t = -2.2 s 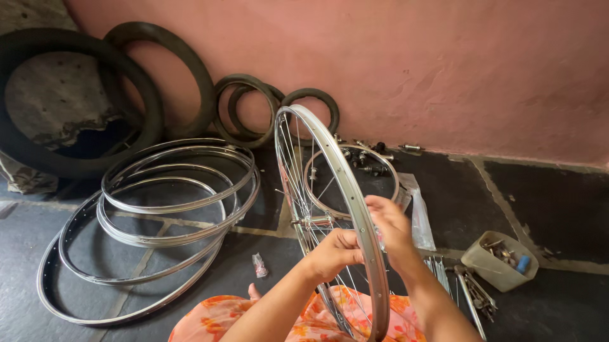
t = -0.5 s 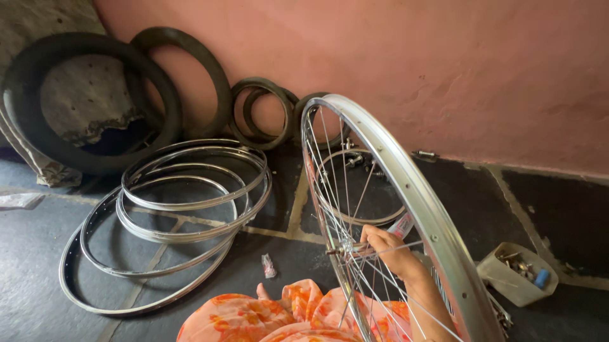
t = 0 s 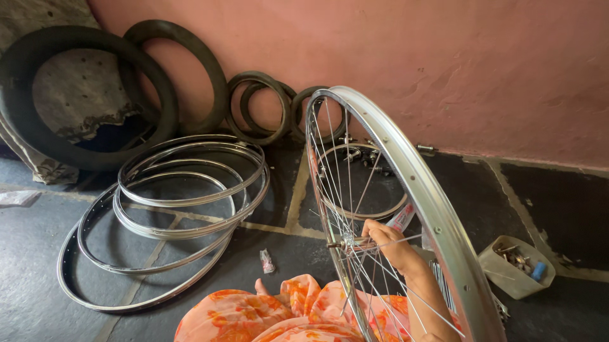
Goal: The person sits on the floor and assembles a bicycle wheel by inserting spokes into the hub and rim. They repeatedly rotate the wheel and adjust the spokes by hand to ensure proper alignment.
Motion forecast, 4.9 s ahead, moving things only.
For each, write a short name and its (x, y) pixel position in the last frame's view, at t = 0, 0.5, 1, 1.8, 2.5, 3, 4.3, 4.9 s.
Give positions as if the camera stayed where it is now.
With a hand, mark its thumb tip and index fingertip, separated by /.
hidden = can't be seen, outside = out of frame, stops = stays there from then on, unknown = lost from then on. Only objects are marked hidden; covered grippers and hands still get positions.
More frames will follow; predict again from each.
silver spoked bicycle wheel: (373, 237) (371, 236) (343, 220) (336, 210) (305, 211) (315, 213) (313, 226) (307, 225)
left hand: outside (436, 339)/(437, 338) (395, 267)/(408, 263) (346, 225)/(354, 225) (281, 232)/(282, 215) (272, 234)/(274, 221) outside/(202, 324) outside/(187, 320)
right hand: (371, 232)/(367, 240) (367, 227)/(364, 237) (344, 221)/(337, 216) (335, 196)/(329, 203) (338, 210)/(331, 206) (333, 258)/(330, 253) (321, 265)/(325, 261) (324, 266)/(327, 262)

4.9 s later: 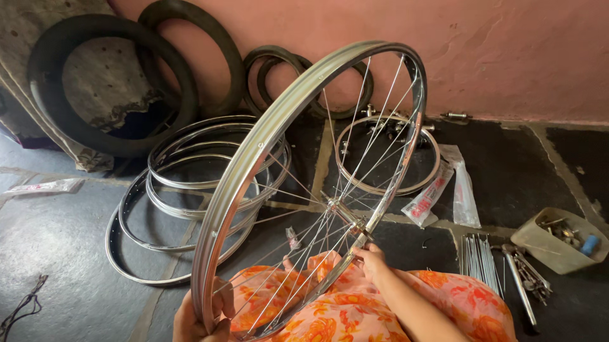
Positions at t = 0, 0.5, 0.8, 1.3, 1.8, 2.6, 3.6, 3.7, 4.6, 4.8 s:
silver spoked bicycle wheel: (331, 202) (333, 205) (333, 206) (335, 207) (334, 208) (335, 211) (339, 215) (338, 215) (340, 211) (340, 209)
left hand: (225, 326)/(222, 293) (222, 328)/(218, 301) (220, 328)/(212, 306) (223, 330)/(216, 309) (215, 331)/(215, 309) (212, 325)/(205, 299) (223, 309)/(219, 281) (225, 305)/(222, 278) (231, 305)/(230, 275) (232, 305)/(231, 275)
right hand: (350, 242)/(353, 237) (351, 244)/(355, 238) (352, 246)/(356, 238) (370, 226)/(370, 223) (368, 230)/(370, 223) (391, 203)/(394, 195) (436, 165)/(441, 149) (439, 160)/(446, 141) (456, 101)/(452, 85) (448, 102)/(451, 94)

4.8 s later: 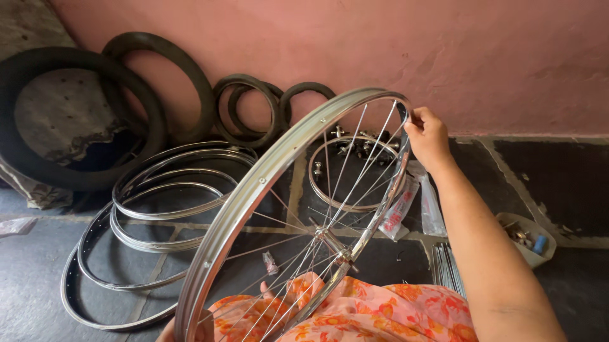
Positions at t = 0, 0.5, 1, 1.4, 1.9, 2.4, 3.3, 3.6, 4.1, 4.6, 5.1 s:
silver spoked bicycle wheel: (316, 229) (322, 223) (312, 215) (309, 213) (309, 211) (306, 209) (309, 212) (307, 212) (315, 206) (314, 204) (321, 197)
left hand: outside/(206, 309) (229, 332)/(238, 298) (267, 294)/(267, 275) (265, 293)/(266, 273) (268, 293)/(272, 271) (268, 293)/(273, 272) (288, 324)/(287, 315) (284, 323)/(285, 309) (279, 298)/(281, 285) (309, 187)/(306, 171) (332, 135)/(321, 118)
right hand: (407, 122)/(409, 114) (372, 210)/(367, 202) (343, 277)/(339, 272) (335, 223)/(335, 214) (326, 210)/(323, 207) (332, 210)/(327, 204) (334, 218)/(328, 210) (332, 219)/(325, 210) (335, 215)/(332, 206) (328, 205)/(335, 203) (350, 188)/(348, 189)

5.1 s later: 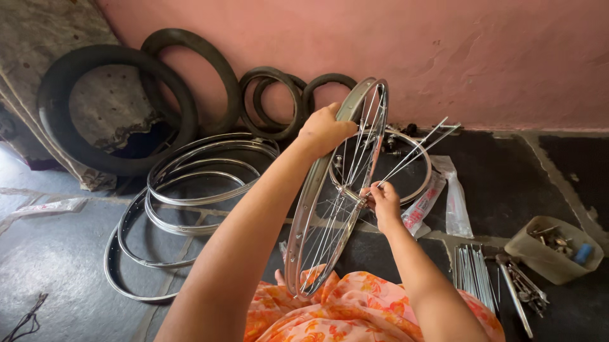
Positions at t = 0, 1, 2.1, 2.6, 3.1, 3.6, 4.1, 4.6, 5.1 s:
silver spoked bicycle wheel: (340, 190) (348, 189) (366, 188) (366, 187) (363, 184) (362, 184) (356, 182) (349, 180) (349, 180)
left hand: (352, 128)/(342, 111) (365, 106)/(358, 105) (379, 104)/(360, 88) (379, 103)/(355, 84) (374, 99)/(347, 83) (371, 95)/(345, 81) (350, 94)/(330, 82) (335, 92)/(315, 82) (334, 90)/(315, 82)
right hand: (371, 183)/(369, 183) (360, 231)/(365, 218) (400, 256)/(402, 250) (385, 254)/(385, 250) (385, 248)/(385, 245) (395, 296)/(389, 283) (394, 283)/(399, 272) (378, 286)/(377, 277) (373, 294)/(374, 285)

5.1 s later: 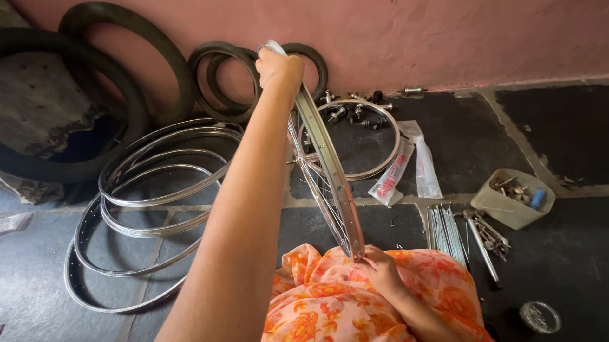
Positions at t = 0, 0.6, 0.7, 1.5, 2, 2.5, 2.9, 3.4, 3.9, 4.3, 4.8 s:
silver spoked bicycle wheel: (320, 157) (320, 157) (319, 156) (316, 157) (310, 163) (295, 166) (299, 168) (309, 173) (309, 173) (304, 168) (299, 166)
left hand: (293, 62)/(271, 55) (305, 64)/(281, 52) (303, 64)/(279, 52) (300, 63)/(278, 52) (305, 73)/(286, 51) (265, 114)/(268, 69) (250, 130)/(265, 81) (258, 134)/(279, 85) (257, 134)/(281, 85) (242, 132)/(263, 83) (224, 130)/(247, 87)
right hand: (356, 263)/(356, 254) (352, 267)/(352, 258) (352, 268)/(351, 256) (337, 257)/(340, 247) (324, 272)/(324, 260) (339, 205)/(339, 198) (322, 181)/(314, 177) (326, 194)/(321, 190) (332, 191)/(325, 193) (325, 186)/(318, 188) (332, 188)/(324, 181)

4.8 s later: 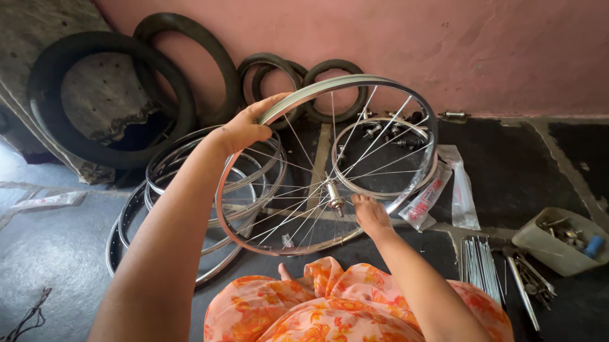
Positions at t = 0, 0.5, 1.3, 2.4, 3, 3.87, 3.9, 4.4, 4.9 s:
silver spoked bicycle wheel: (329, 178) (337, 182) (329, 180) (341, 183) stops
left hand: (264, 136)/(290, 97) (268, 135)/(296, 98) (263, 143)/(281, 98) (281, 143)/(302, 99) (295, 140)/(322, 99) (292, 144)/(317, 102) (292, 144)/(317, 101) (289, 144)/(311, 103) (287, 147)/(308, 106)
right hand: (359, 203)/(352, 196) (353, 212)/(352, 207) (408, 215)/(404, 209) (363, 212)/(347, 205) (371, 211)/(357, 210) (352, 215)/(339, 209) (351, 215)/(338, 209) (347, 217)/(337, 212) (350, 217)/(345, 213)

